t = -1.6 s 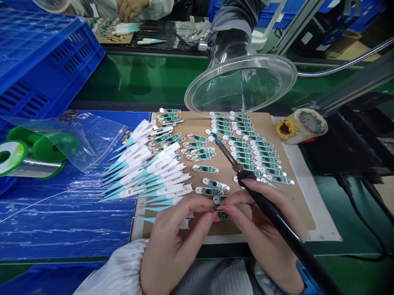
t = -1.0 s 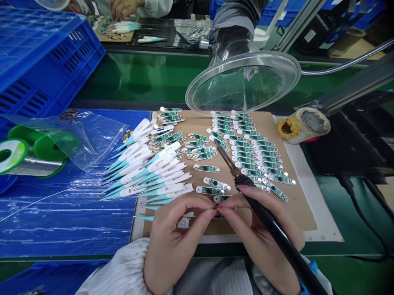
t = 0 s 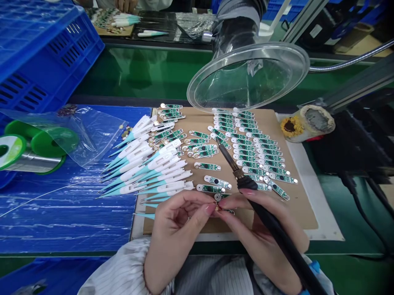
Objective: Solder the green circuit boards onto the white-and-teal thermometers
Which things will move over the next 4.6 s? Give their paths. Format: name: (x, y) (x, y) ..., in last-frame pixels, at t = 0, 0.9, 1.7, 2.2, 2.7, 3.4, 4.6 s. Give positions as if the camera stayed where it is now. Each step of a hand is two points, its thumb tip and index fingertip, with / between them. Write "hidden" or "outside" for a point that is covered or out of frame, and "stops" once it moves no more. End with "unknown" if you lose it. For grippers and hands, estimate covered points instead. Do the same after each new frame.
black soldering iron: (270, 221) (269, 217) (254, 206) (283, 200) (291, 204) (284, 202) (284, 202)
small brass buzzer disc: (217, 206) (220, 211) (211, 175) (216, 176) (213, 178) stops
left hand: (213, 203)/(216, 206) (213, 212)/(217, 216) (208, 176)/(212, 178) (213, 175)/(213, 178) (209, 174)/(208, 181) stops
right hand: (223, 212)/(241, 193) (227, 210)/(242, 190) (231, 191)/(225, 169) (254, 191)/(258, 173) (282, 193)/(271, 190) (265, 191)/(260, 188) (267, 190)/(261, 189)

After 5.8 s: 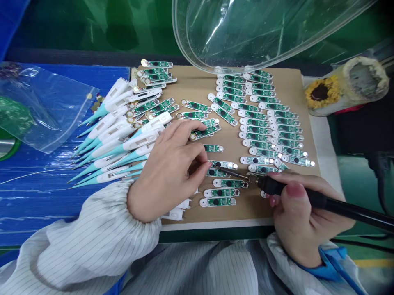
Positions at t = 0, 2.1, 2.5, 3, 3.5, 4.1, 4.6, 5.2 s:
black soldering iron: (309, 197) (290, 185) (308, 213) (304, 227) (301, 227) (303, 230) (300, 230) (299, 225)
small brass buzzer disc: hidden hidden (200, 197) (226, 203) (227, 200) (227, 204) (228, 204) (223, 200)
left hand: (205, 158)/(203, 166) (77, 90)/(77, 90) (190, 198)/(198, 202) (220, 208)/(229, 212) (218, 204)/(230, 207) (219, 201)/(222, 208) (220, 203)/(227, 208) (212, 197)/(216, 202)
right hand: (284, 180)/(276, 177) (287, 178)/(282, 173) (265, 193)/(274, 178) (232, 204)/(260, 188) (236, 202)/(266, 183) (232, 206)/(267, 193) (232, 206)/(263, 191) (239, 201)/(264, 180)

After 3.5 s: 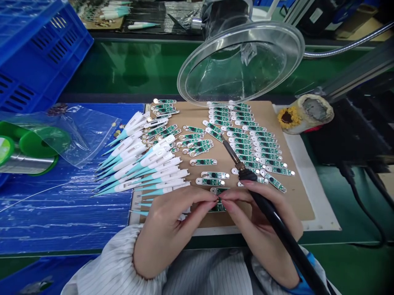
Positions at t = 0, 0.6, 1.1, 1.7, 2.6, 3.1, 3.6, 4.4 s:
black soldering iron: (271, 215) (270, 216) (269, 217) (269, 214) (280, 205) (277, 205) stops
small brass buzzer disc: (219, 199) (219, 202) (219, 203) (216, 200) (202, 181) stops
left hand: (212, 203)/(220, 203) (213, 201)/(215, 205) (214, 202)/(218, 204) (208, 198)/(211, 202) (197, 179)/(198, 184) stops
right hand: (227, 203)/(243, 183) (225, 207)/(243, 189) (225, 207)/(241, 188) (230, 202)/(242, 181) (259, 193)/(253, 192) stops

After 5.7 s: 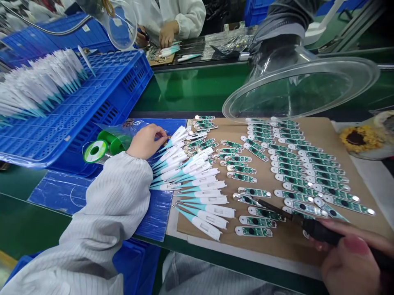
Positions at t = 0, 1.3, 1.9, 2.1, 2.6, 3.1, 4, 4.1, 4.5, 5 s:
black soldering iron: (336, 238) (348, 245) (367, 268) (367, 279) (369, 279) (368, 284) outside outside (393, 273) (393, 273)
small brass buzzer disc: hidden hidden (252, 221) (274, 239) (277, 239) (277, 241) (258, 211) stops
left hand: (166, 138)/(165, 140) (161, 135)/(160, 135) (250, 224)/(258, 226) (264, 229)/(281, 238) (268, 240)/(273, 233) (268, 241)/(276, 240) (252, 206)/(253, 212) stops
right hand: (334, 231)/(317, 229) (334, 228)/(323, 229) (322, 243)/(327, 225) (291, 247)/(314, 228) (281, 240)/(319, 223) (282, 249)/(319, 230) (362, 244)/(342, 241) (362, 244)/(341, 243) (352, 240)/(340, 243) (363, 243)/(343, 245)

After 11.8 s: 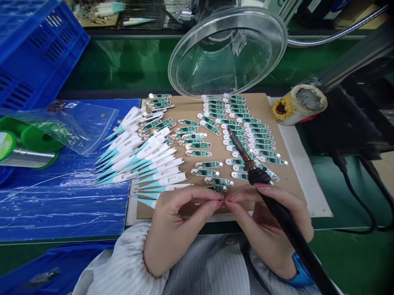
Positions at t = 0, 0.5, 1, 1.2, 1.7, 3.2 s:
black soldering iron: (282, 216) (276, 215) (277, 216) (284, 205) (283, 209) (252, 215)
small brass buzzer disc: (223, 198) (221, 198) (218, 197) (203, 189) stops
left hand: (218, 202)/(225, 203) (216, 201)/(219, 201) (207, 195)/(209, 200) (198, 189)/(201, 194) (197, 186)/(198, 192) (197, 187)/(198, 192)
right hand: (229, 204)/(261, 188) (228, 205)/(252, 187) (231, 200)/(250, 183) (258, 191)/(263, 176) (273, 195)/(255, 196) (220, 201)/(223, 186)

